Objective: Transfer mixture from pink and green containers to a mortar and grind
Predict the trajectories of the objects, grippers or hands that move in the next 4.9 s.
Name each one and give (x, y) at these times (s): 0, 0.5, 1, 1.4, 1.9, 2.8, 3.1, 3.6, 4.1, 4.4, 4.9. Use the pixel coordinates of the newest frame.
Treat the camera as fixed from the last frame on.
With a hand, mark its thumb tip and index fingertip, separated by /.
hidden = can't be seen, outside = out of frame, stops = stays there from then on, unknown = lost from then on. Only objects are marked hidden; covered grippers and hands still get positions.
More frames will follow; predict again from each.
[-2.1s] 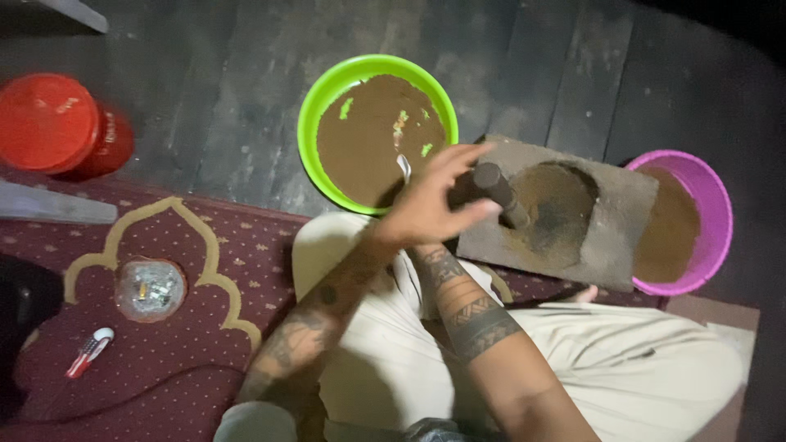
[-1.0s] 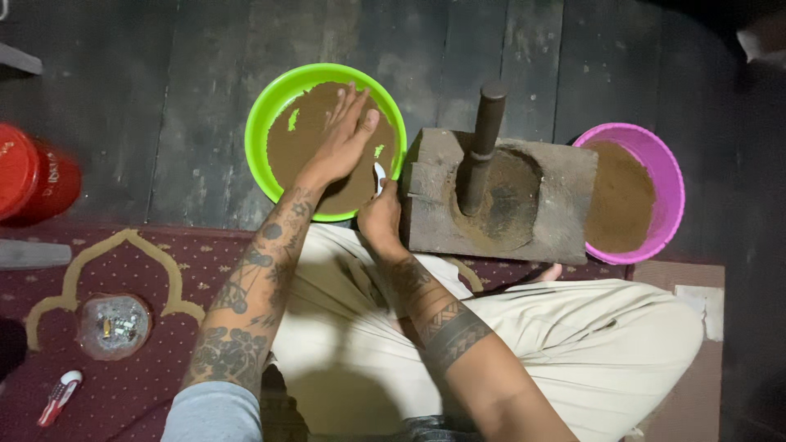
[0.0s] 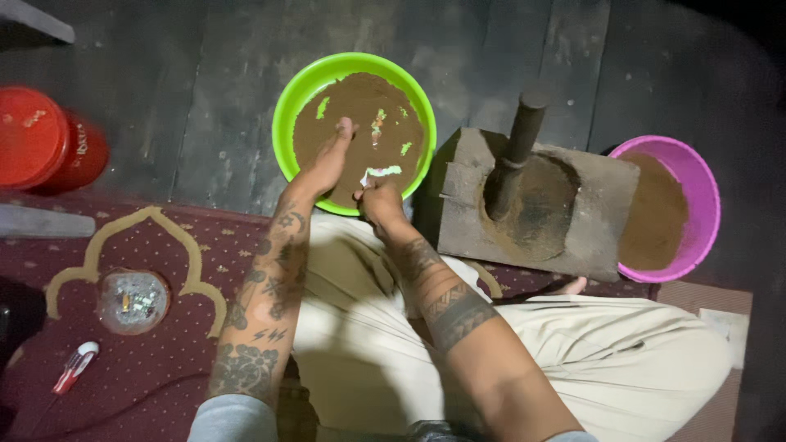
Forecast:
white plastic spoon: (366, 180) (367, 160) (477, 191) (558, 214) (446, 155) (357, 152) (368, 143) (468, 180) (556, 209) (548, 220) (556, 234)
left hand: (343, 117)/(357, 125) (306, 107)/(338, 97) (419, 164)/(430, 135) (534, 209)/(536, 182) (329, 137)/(354, 121) (302, 96)/(333, 105) (293, 111)/(332, 100) (400, 148)/(423, 124) (541, 195)/(551, 192) (510, 182)/(528, 178) (512, 188)/(529, 182)
right hand: (366, 186)/(362, 185) (374, 170)/(368, 161) (490, 206)/(478, 192) (563, 239)/(558, 221) (475, 182)/(465, 168) (364, 149)/(369, 155) (381, 148)/(385, 157) (490, 186)/(479, 184) (571, 230)/(562, 218) (562, 255)/(558, 232) (575, 264)/(560, 247)

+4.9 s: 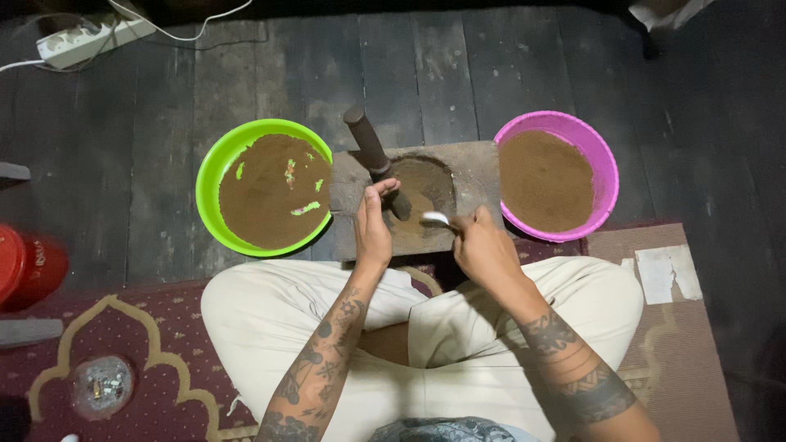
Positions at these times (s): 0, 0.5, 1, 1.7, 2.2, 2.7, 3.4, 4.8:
white plastic spoon: (440, 219) (432, 223) (433, 219) (267, 199) (282, 165) (298, 163) (280, 207) (438, 211)
left hand: (368, 188)/(395, 180) (370, 189)/(397, 181) (371, 193)/(397, 182) (206, 177)/(233, 177) (195, 167)/(230, 168) (194, 170)/(234, 170) (199, 169)/(241, 168) (379, 198)/(412, 194)
right hand: (461, 239)/(450, 229) (455, 242)/(446, 231) (454, 243)/(450, 230) (290, 200)/(291, 198) (299, 169)/(299, 169) (308, 163)/(315, 165) (285, 202)/(292, 203) (452, 217)/(448, 213)

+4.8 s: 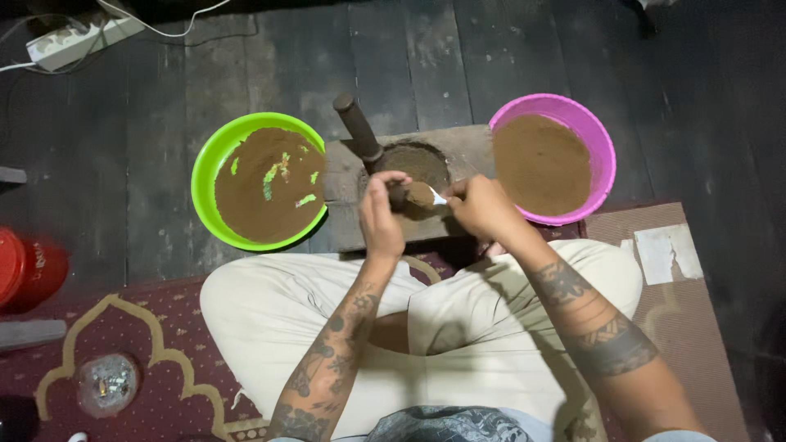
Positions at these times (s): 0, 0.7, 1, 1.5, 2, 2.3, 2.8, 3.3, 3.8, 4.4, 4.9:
white plastic spoon: (434, 196) (433, 207) (429, 208) (427, 209) (410, 203) (302, 196) (290, 159) (283, 208) (276, 197) (273, 188) (393, 186)
left hand: (372, 183)/(405, 179) (369, 179)/(401, 179) (369, 179)/(402, 179) (370, 180)/(402, 179) (322, 197)/(361, 190) (204, 178)/(246, 169) (187, 178)/(227, 173) (184, 180)/(231, 170) (183, 180)/(228, 172) (181, 192)/(228, 159) (281, 186)/(317, 160)
right hand: (447, 201)/(444, 199) (459, 224)/(451, 219) (450, 223)/(437, 220) (456, 227)/(443, 219) (432, 218)/(424, 207) (328, 202)/(320, 196) (308, 162)/(310, 162) (298, 194)/(305, 190) (282, 191)/(294, 196) (279, 184)/(291, 184) (408, 178)/(410, 185)

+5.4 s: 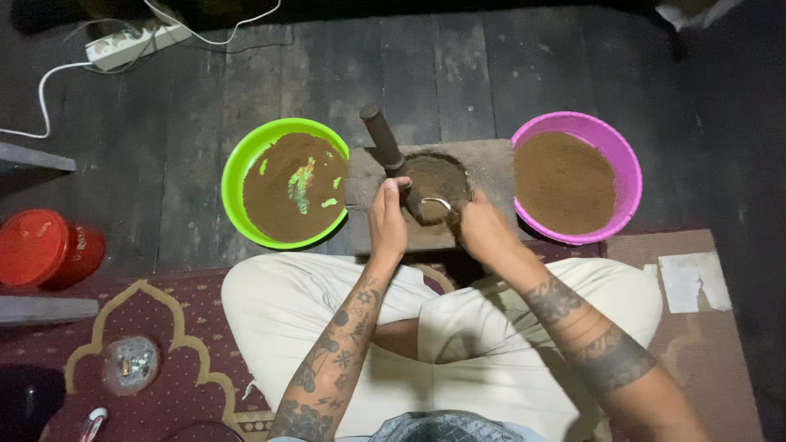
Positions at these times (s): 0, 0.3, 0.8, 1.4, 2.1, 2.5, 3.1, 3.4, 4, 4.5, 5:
white plastic spoon: (440, 203) (448, 219) (443, 219) (401, 212) (290, 168) (289, 166) (281, 189) (284, 180) (382, 190) (454, 205) (448, 207)
left hand: (388, 182)/(409, 179) (385, 184)/(411, 182) (385, 185)/(411, 183) (321, 197)/(356, 189) (199, 191)/(229, 189) (211, 187)/(243, 183) (207, 180)/(239, 176) (206, 183)/(238, 165) (299, 187)/(321, 166) (386, 183)/(410, 182) (377, 183)/(406, 183)
right hand: (465, 220)/(465, 219) (473, 235)/(470, 229) (472, 242)/(460, 230) (423, 223)/(419, 215) (312, 167)/(318, 171) (301, 164)/(302, 164) (292, 180)/(295, 188) (294, 175)/(302, 184) (395, 183)/(396, 193) (464, 215)/(460, 214) (461, 220)/(460, 217)

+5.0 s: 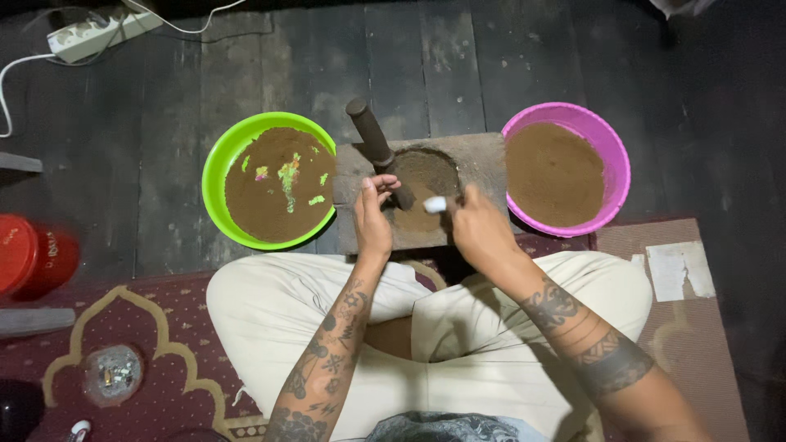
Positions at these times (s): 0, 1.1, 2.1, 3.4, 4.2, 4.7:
white plastic spoon: (438, 204) (278, 171) (283, 205) (442, 208) (433, 210) (437, 204)
left hand: (365, 181)/(394, 180) (190, 174)/(222, 173) (189, 172)/(234, 174) (361, 189)/(392, 185) (375, 185)/(398, 187) (337, 198)/(371, 194)
right hand: (452, 217)/(451, 213) (291, 181)/(292, 174) (291, 197)/(297, 203) (452, 209)/(457, 217) (457, 228)/(457, 224) (460, 223)/(457, 212)

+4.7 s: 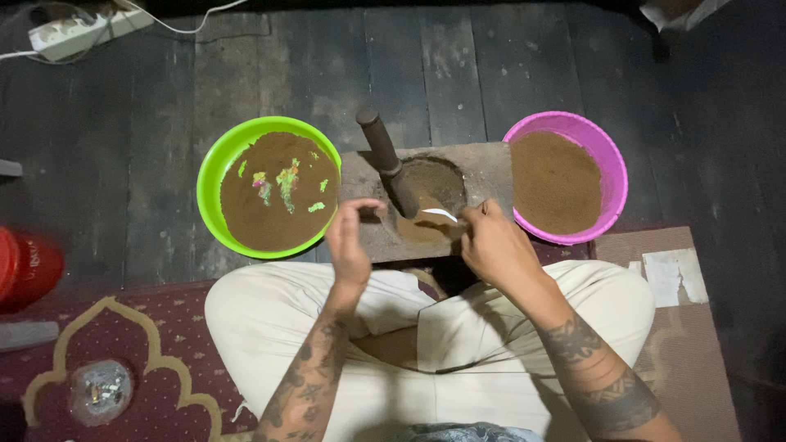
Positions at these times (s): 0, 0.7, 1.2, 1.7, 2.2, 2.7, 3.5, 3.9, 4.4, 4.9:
white plastic spoon: (443, 214) (266, 199) (258, 175) (265, 205) (278, 205) (272, 193) (369, 210) (440, 209) (441, 233) (436, 227)
left hand: (345, 209)/(378, 204) (180, 193)/(221, 190) (170, 195)/(210, 193) (173, 193)/(215, 188) (183, 185)/(226, 183) (174, 197)/(214, 177) (278, 202)/(304, 174) (343, 206)/(357, 179) (365, 205)/(374, 191) (355, 204)/(368, 192)
right hand: (468, 234)/(463, 222) (282, 204)/(294, 207) (278, 172)/(281, 179) (279, 193)/(287, 199) (288, 200)/(291, 205) (286, 189)/(283, 197) (389, 208)/(384, 210) (457, 212)/(452, 210) (473, 226)/(474, 234) (465, 222)/(468, 228)

